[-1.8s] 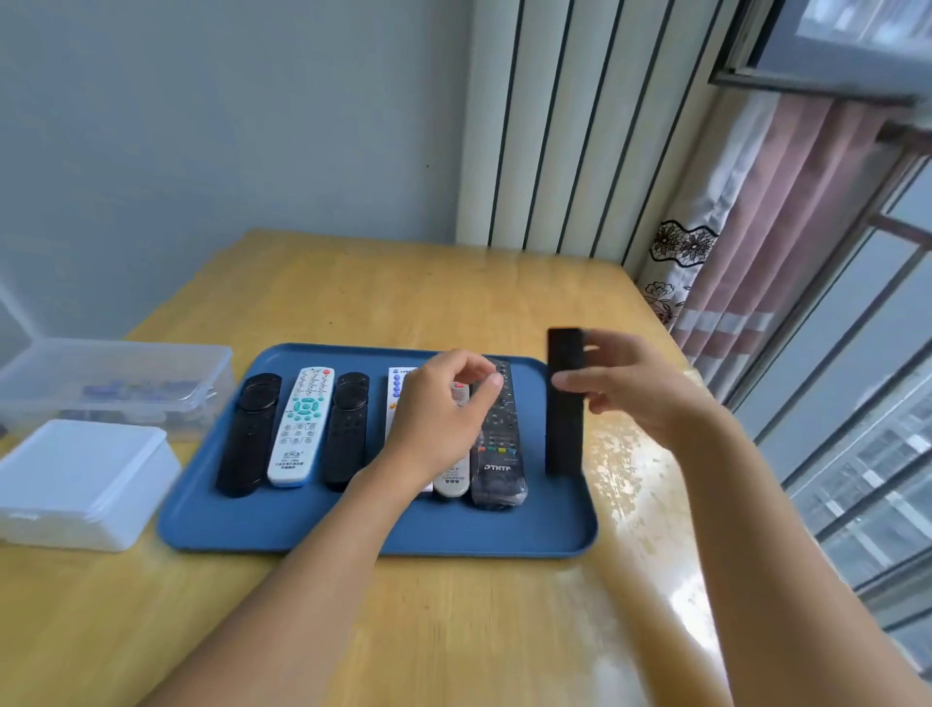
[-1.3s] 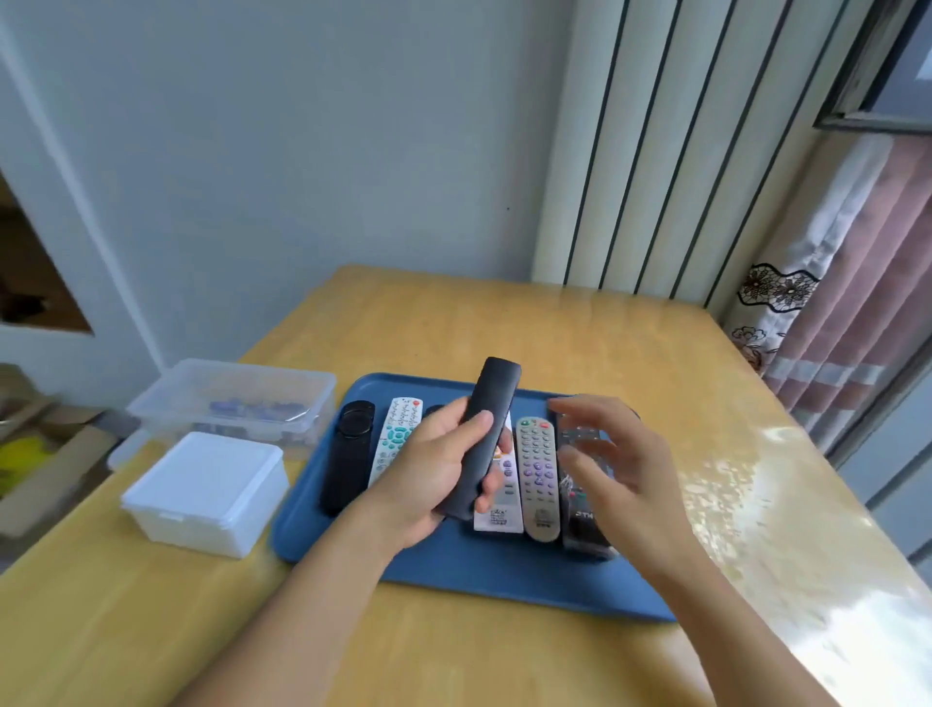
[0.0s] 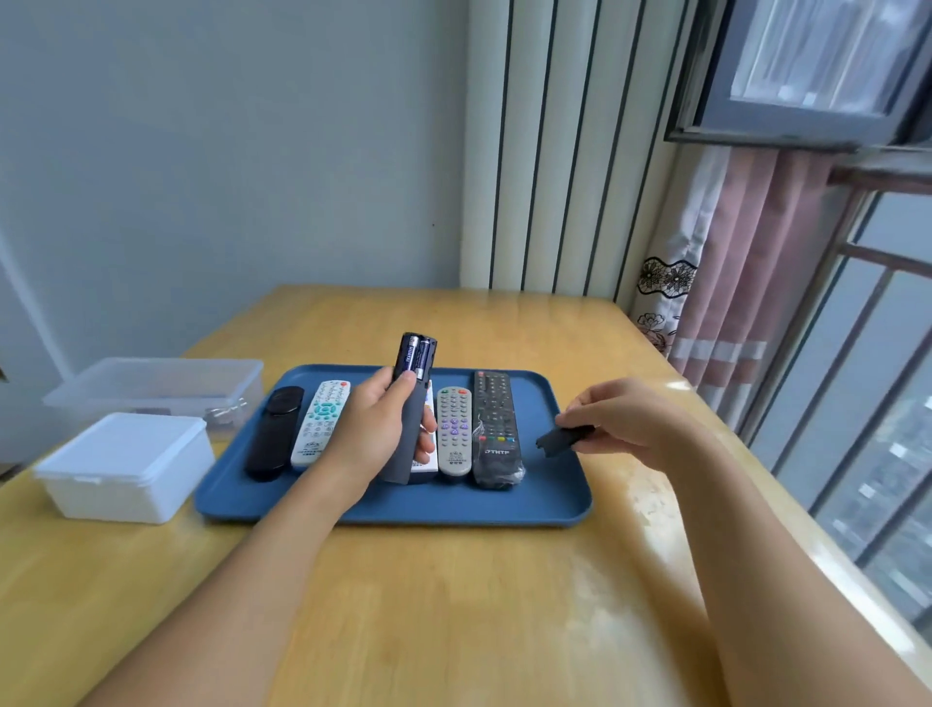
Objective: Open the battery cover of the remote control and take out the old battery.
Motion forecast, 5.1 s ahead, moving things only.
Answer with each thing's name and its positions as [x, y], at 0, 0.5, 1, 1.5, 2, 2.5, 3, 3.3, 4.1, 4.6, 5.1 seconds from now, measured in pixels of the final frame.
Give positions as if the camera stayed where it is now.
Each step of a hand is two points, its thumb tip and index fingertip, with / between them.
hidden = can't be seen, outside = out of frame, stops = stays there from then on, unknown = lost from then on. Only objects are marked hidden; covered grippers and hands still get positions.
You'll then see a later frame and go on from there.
slim black remote control: [406, 408] [450, 427] [453, 424] [452, 421] [445, 421] [435, 420] [446, 420] [445, 419] [420, 434] [423, 402] [17, 391]
short wide black battery cover: [564, 439] [553, 489] stops
old purple battery: [409, 354] [462, 371] [468, 369] [464, 385] [458, 386] hidden hidden hidden hidden hidden hidden
old purple battery: [422, 357] [474, 376] [480, 376] [471, 374] [463, 371] [455, 369] [472, 378] [468, 382] [451, 383] hidden hidden
left hand: [412, 374]/[422, 396] [455, 382]/[468, 408] [458, 388]/[488, 392] [471, 401]/[480, 407] [456, 401]/[455, 418] [443, 374]/[461, 394] [444, 401]/[471, 405] [441, 398]/[467, 409] [441, 385]/[462, 403] [436, 370]/[445, 380] [67, 366]/[65, 399]
right hand: [559, 425]/[571, 422] [530, 397]/[545, 399] [466, 391]/[483, 362] [477, 368]/[482, 375] [468, 365]/[479, 384] [522, 371]/[500, 357] [461, 399]/[471, 364] [454, 403]/[465, 379] [448, 382]/[443, 381] [503, 346]/[514, 382] [128, 489]/[195, 425]

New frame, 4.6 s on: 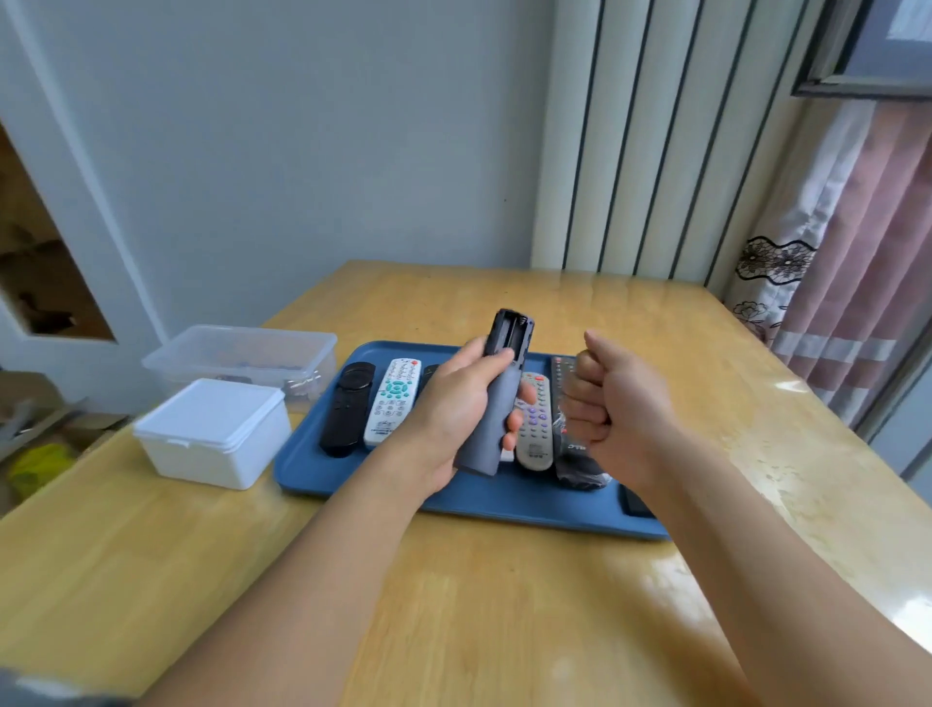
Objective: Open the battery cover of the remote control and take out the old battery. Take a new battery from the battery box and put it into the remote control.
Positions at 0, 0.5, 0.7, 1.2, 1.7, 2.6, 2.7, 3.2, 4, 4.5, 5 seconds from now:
slim black remote control: [495, 391] [102, 357] [101, 398] [373, 340] [501, 362] [500, 357] [502, 365] [499, 370] [444, 364] [464, 381] [426, 355]
small white lidded box: [214, 433] [176, 437] [174, 441] [460, 338] [590, 381] [584, 384] [586, 382] [576, 380] [556, 307] [554, 319] [541, 313]
left hand: [510, 356]/[519, 367] [142, 334]/[141, 367] [138, 374]/[131, 404] [452, 327]/[410, 337] [573, 375]/[544, 386] [570, 432]/[554, 311] [570, 443]/[556, 317] [570, 421]/[545, 315] [447, 322]/[454, 351] [468, 340]/[479, 363] [433, 317]/[447, 332]
right hand: [585, 333]/[600, 375] [196, 463]/[261, 401] [190, 469]/[250, 416] [489, 335]/[492, 354] [606, 346]/[621, 377] [677, 305]/[688, 329] [616, 344]/[617, 349] [591, 346]/[567, 354] [580, 330]/[582, 329] [581, 331]/[582, 315] [505, 333]/[506, 337]

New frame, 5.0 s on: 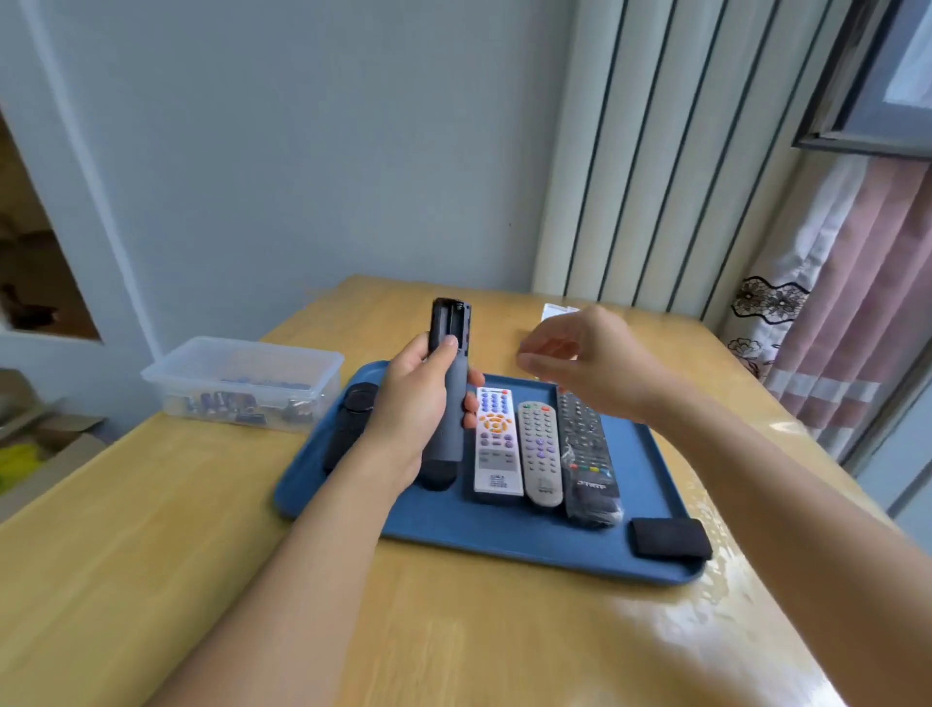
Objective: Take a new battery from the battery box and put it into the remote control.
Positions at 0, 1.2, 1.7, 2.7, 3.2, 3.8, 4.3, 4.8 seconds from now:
slim black remote control: [446, 380] [147, 405] [138, 405] [132, 402] [141, 403] [148, 398] [152, 397] [295, 373]
left hand: [455, 342]/[467, 358] [180, 371]/[164, 386] [163, 393]/[147, 379] [155, 395]/[148, 381] [157, 392]/[146, 377] [161, 369]/[148, 371] [168, 367]/[162, 376] [321, 333]/[314, 353]
right hand: [525, 362]/[525, 366] [282, 291]/[312, 283] [292, 368]/[289, 370] [255, 391]/[262, 398] [278, 388]/[283, 410] [274, 410]/[295, 418] [262, 271]/[267, 331] [500, 380]/[480, 377]

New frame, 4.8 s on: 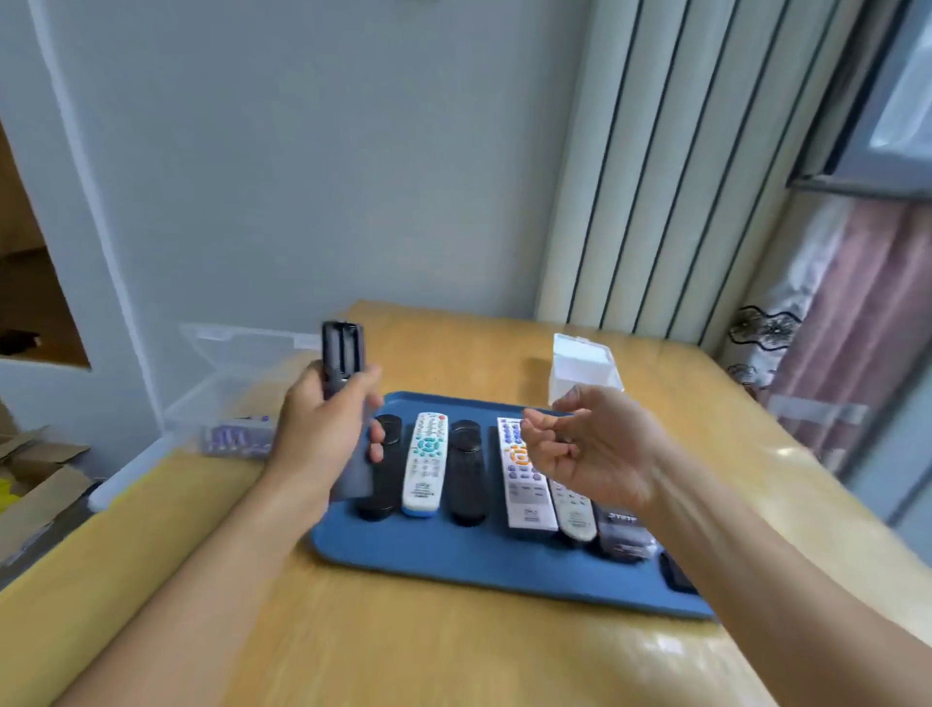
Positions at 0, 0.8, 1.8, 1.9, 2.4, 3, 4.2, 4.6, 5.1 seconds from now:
slim black remote control: [347, 410] [592, 472] [589, 466] [587, 465] [605, 479] [607, 489] [597, 479] [607, 460] [607, 470]
black and gold battery: hidden [664, 416] [628, 432] [626, 433] [668, 415] [637, 425] [609, 417] [616, 407] [623, 416]
black and gold battery: hidden hidden [703, 448] [697, 452] [720, 439] [695, 448] [658, 446] [663, 433] [633, 450]
left hand: [373, 370]/[364, 390] [597, 404]/[646, 469] [625, 440]/[624, 443] [624, 437]/[620, 442] [671, 460]/[646, 444] [637, 446]/[649, 456] [637, 448]/[632, 448] [669, 484]/[637, 425] [657, 462]/[639, 431]
right hand: [547, 416]/[523, 412] [650, 426]/[658, 440] [643, 437]/[642, 432] [632, 447]/[633, 433] [653, 419]/[671, 400] [638, 430]/[639, 408] [658, 455]/[626, 428] [655, 424]/[647, 425] [634, 434]/[636, 439]

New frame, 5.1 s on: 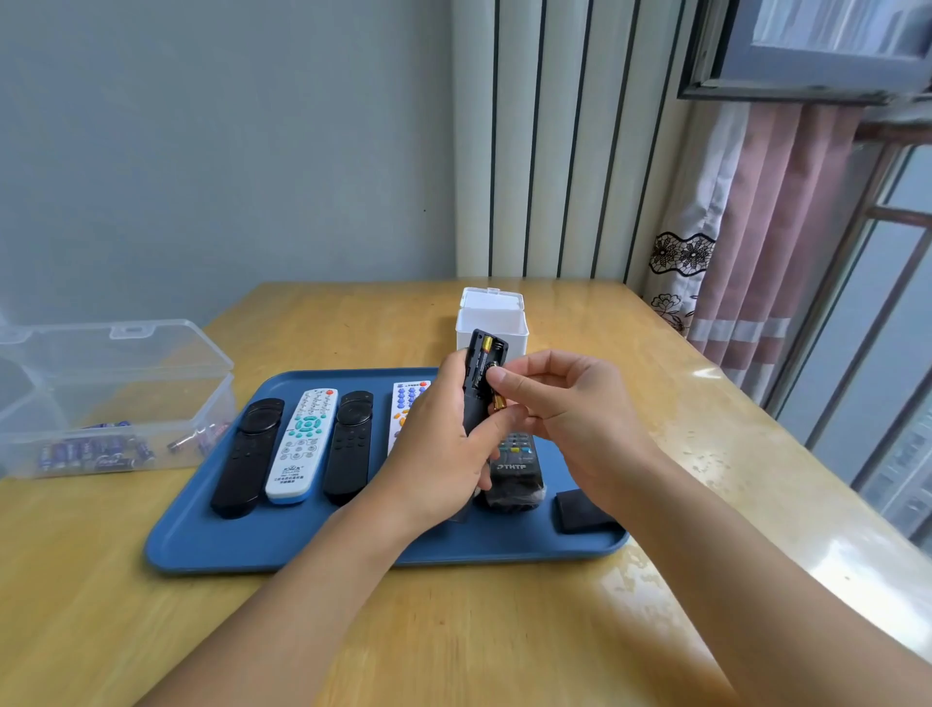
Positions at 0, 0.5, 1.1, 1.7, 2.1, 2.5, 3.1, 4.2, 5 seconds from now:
slim black remote control: [472, 420] [481, 437] [486, 445] [479, 452] [492, 459] [493, 456] [492, 453] [495, 426] [566, 401]
short wide black battery cover: [587, 510] [587, 510] [587, 510] [587, 510] [610, 504] [571, 396] [541, 386] [531, 379] hidden
black and gold battery: [484, 359] [500, 364] [500, 372] [489, 379] [497, 388] [510, 387] [518, 378] hidden hidden
black and gold battery: [497, 394] [508, 378] [512, 379] [502, 383] [508, 393] [521, 393] hidden hidden hidden
left hand: [522, 402]/[502, 372] [509, 389]/[519, 389] [516, 394]/[528, 392] [500, 396]/[507, 405] [492, 377]/[516, 422] [495, 393]/[537, 418] [497, 390]/[544, 411] [511, 414]/[530, 394] [522, 455]/[499, 389]
right hand: [492, 376]/[503, 381] [497, 365]/[516, 349] [512, 371]/[514, 356] [554, 467]/[560, 453] [594, 529]/[577, 485] [554, 391]/[531, 365] [542, 372]/[525, 370] [530, 358]/[535, 376] [563, 413]/[570, 403]

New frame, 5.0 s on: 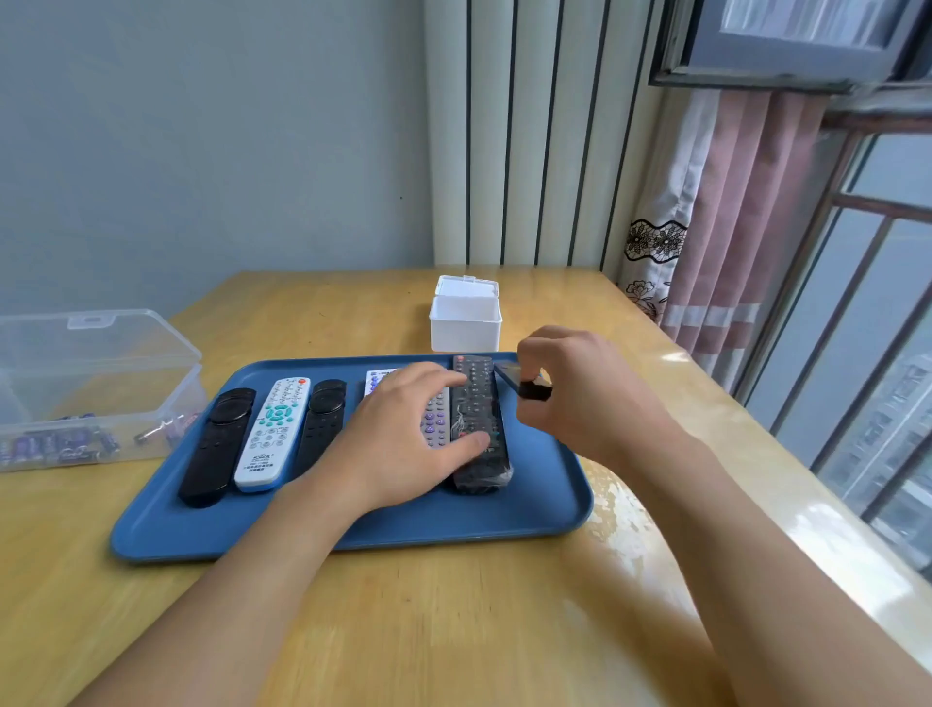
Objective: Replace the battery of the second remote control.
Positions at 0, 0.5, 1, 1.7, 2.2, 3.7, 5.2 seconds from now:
slim black remote control: [524, 385] [518, 430] stops
long black remote in plastic wrap: [476, 423] [476, 423] [456, 428] [550, 308] [455, 358] [440, 426] [421, 450]
narrow black battery cover with clip: hidden hidden hidden [602, 313] [538, 350] [497, 367] [560, 496]
left hand: [489, 439]/[469, 376] [469, 489]/[479, 400] [454, 485]/[466, 390] [461, 484]/[462, 392] [320, 280]/[494, 349] [473, 393]/[507, 364] [456, 375]/[475, 384]
right hand: [530, 397]/[536, 388] [534, 484]/[539, 453] [443, 499]/[444, 434] [659, 314]/[620, 306] [542, 312]/[527, 327] [510, 376]/[498, 377] [519, 374]/[523, 371]

